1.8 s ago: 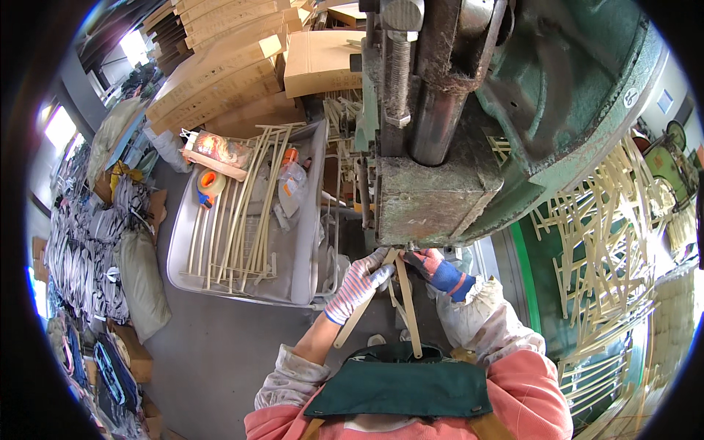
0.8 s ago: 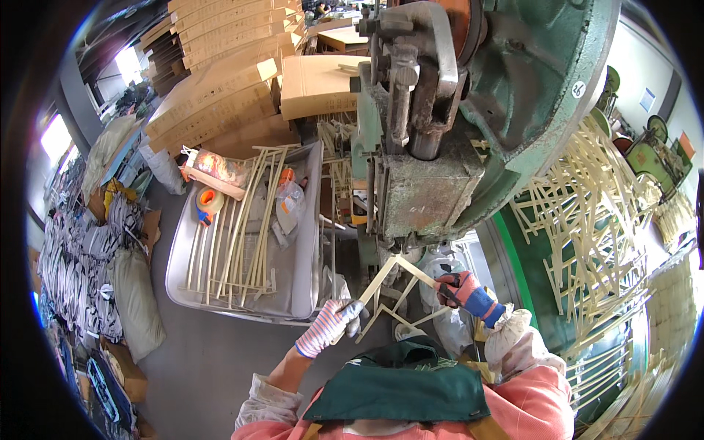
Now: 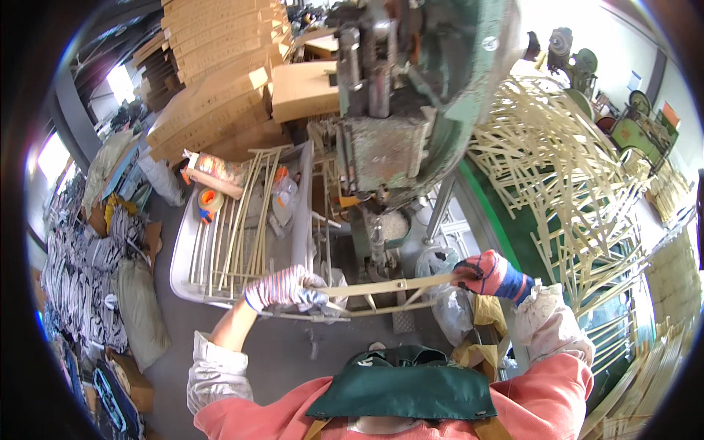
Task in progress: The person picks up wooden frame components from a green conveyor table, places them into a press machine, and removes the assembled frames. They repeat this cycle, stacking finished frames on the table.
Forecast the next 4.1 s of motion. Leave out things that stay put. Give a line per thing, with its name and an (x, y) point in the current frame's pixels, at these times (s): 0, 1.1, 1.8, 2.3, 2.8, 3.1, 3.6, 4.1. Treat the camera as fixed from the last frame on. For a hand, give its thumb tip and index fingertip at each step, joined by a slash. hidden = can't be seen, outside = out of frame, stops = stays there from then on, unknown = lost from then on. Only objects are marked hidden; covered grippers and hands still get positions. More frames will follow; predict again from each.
cream hinged slatted frame: (385, 293) (551, 298) (594, 80) (492, 58) hidden hidden hidden hidden
pair of cream slatted frame halves: hidden hidden hidden hidden (599, 349) (599, 349) (612, 359) hidden
left hand: (324, 302)/(321, 305) (588, 373)/(585, 367) (565, 289)/(575, 284) (523, 249)/(526, 242) (532, 311)/(534, 305) (539, 347)/(536, 341) (565, 355)/(572, 342) (596, 387)/(614, 353)
right hand: (461, 287)/(460, 278) (589, 401)/(596, 382) (587, 113)/(588, 110) (522, 74)/(529, 74) (533, 219)/(545, 196) (553, 371)/(568, 368) (572, 392)/(575, 395) unknown

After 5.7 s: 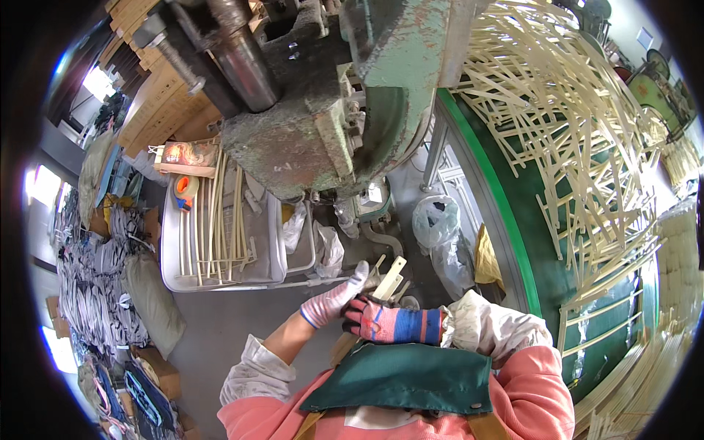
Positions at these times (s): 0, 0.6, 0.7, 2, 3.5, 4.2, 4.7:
pair of cream slatted frame halves: (387, 283) (319, 342) (317, 343) (370, 255) (354, 260) (365, 249) (367, 244)
left hand: (368, 275)/(384, 293) outside/(269, 391) outside/(262, 402) (356, 226)/(340, 226) (338, 249)/(338, 230) (331, 240)/(333, 213) (332, 241)/(336, 215)
right hand: (359, 333)/(351, 326) (397, 290)/(398, 289) (389, 292)/(389, 290) (386, 237)/(378, 226) (356, 200)/(355, 193) (363, 207)/(361, 197) (368, 203)/(369, 192)

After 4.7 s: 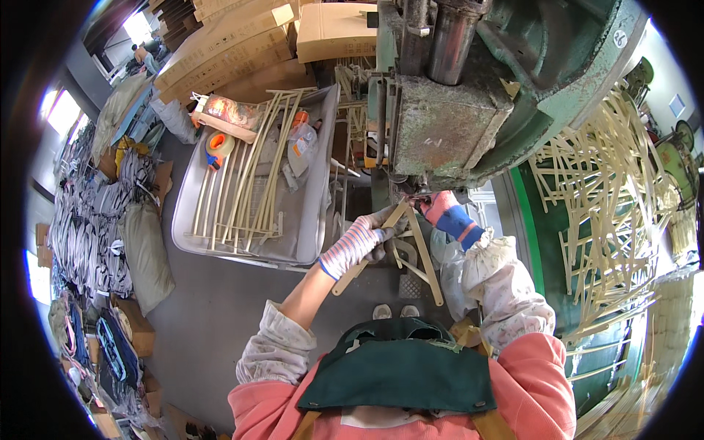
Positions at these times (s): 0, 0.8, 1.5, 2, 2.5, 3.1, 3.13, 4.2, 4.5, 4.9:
pair of cream slatted frame halves: (411, 244) (403, 236) (398, 245) (311, 322) (351, 342) (405, 283) (408, 278) (412, 252) (414, 250) (415, 256)
left hand: (393, 231)/(399, 208) (368, 239)/(372, 245) (373, 253)/(349, 249) (127, 327)/(136, 320) (216, 366)/(219, 361) (404, 253)/(402, 263) (408, 246)/(405, 255) (412, 215)/(411, 218) (401, 223)/(403, 220) (399, 219)/(401, 206)
right hand: (418, 205)/(421, 195) (437, 233)/(434, 246) (428, 255)/(422, 264) (459, 274)/(453, 273) (461, 299)/(448, 306) (436, 257)/(428, 251) (433, 254)/(426, 247) (411, 192)/(411, 190) (416, 199)/(415, 196) (416, 203)/(415, 197)

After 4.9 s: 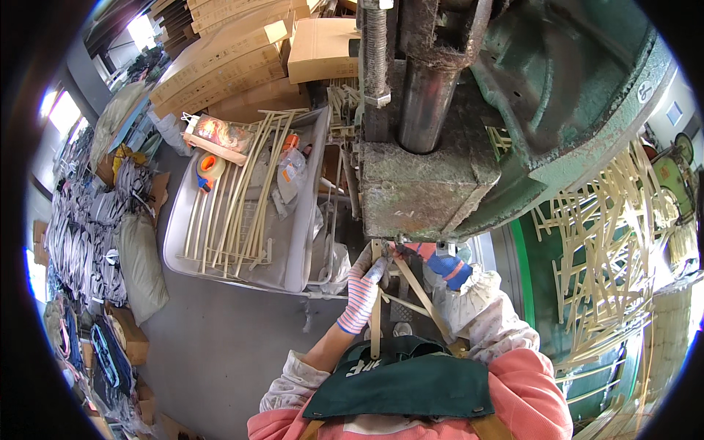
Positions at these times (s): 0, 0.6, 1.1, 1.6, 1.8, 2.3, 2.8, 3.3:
pair of cream slatted frame halves: (400, 293) (398, 291) (392, 289) (391, 286) (393, 283) stops
left hand: (383, 259)/(385, 245) (385, 252)/(390, 244) (384, 255)/(390, 253) (386, 257)/(390, 256) (387, 258)/(389, 255) (374, 296)/(369, 280) (348, 295)/(354, 305) (349, 297)/(352, 304)
right hand: (403, 238)/(403, 230) (396, 251)/(399, 247) (399, 249)/(400, 246) (402, 247)/(400, 245) (399, 246)/(396, 246) (409, 300)/(410, 277) (434, 282)/(428, 277) (439, 280)/(433, 273)

